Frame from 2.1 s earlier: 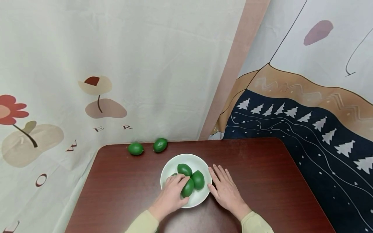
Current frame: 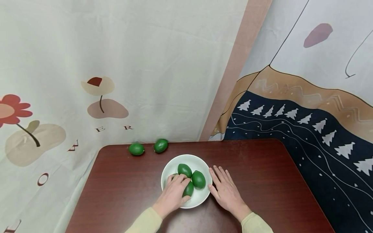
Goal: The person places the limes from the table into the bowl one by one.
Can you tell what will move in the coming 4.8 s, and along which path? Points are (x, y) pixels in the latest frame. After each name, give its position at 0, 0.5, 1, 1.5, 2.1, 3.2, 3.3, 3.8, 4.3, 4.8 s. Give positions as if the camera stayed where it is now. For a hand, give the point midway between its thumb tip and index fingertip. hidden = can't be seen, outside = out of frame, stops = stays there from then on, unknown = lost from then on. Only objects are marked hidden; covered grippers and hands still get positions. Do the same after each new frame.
left hand: (186, 190) (184, 187) (179, 183) (173, 180) (164, 175) (150, 168) (149, 167) (143, 163) (139, 160) (134, 156)

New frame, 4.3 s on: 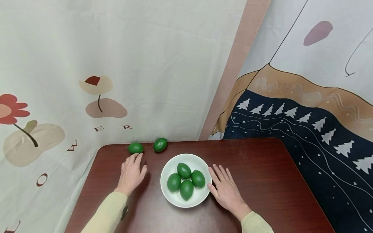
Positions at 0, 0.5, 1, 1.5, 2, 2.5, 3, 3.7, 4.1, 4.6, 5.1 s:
green lime: (136, 149) (136, 149) (136, 149) (136, 149) (136, 149) (138, 148) (139, 150) (140, 152) (141, 155) (142, 159) (142, 162)
left hand: (138, 160) (134, 156) (133, 153) (132, 149) (133, 146) (133, 146) (135, 149) (136, 152) (137, 155) (139, 158) (139, 160)

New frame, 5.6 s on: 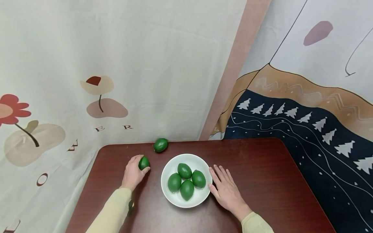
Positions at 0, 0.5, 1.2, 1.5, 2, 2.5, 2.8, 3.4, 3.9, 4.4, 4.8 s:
green lime: (143, 163) (145, 164) (147, 166) (148, 167) (149, 168) (152, 168) (153, 168) (157, 170) (162, 173) (166, 177) (169, 179)
left hand: (140, 162) (142, 162) (145, 163) (146, 165) (147, 165) (149, 166) (151, 167) (155, 167) (160, 171) (164, 174) (167, 176)

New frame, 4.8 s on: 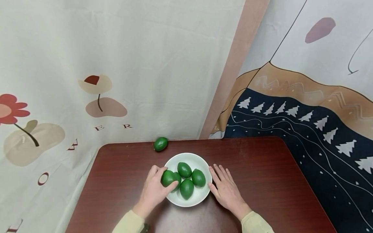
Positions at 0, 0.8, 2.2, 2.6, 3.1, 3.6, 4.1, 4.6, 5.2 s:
green lime: (168, 179) (174, 184) (178, 190) (177, 190) (177, 189) stops
left hand: (167, 176) (173, 184) (176, 190) (175, 190) (174, 189) (173, 189) (173, 189) (172, 183) (163, 170)

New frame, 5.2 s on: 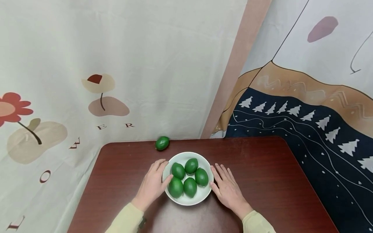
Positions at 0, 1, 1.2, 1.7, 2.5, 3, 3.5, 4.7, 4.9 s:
left hand: (165, 169) (155, 157) (155, 157) (155, 155) (155, 151) (155, 150) (155, 148) (158, 143) (159, 143)

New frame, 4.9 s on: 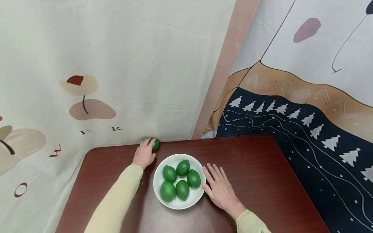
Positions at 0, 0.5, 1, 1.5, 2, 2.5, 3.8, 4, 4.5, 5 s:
green lime: (154, 145) (154, 147) (153, 149) (152, 149) (151, 151) (149, 152) (149, 155) (149, 155) (151, 156) (156, 159)
left hand: (149, 146) (149, 148) (147, 149) (147, 150) (145, 150) (143, 151) (145, 154) (145, 154) (147, 155) (151, 158)

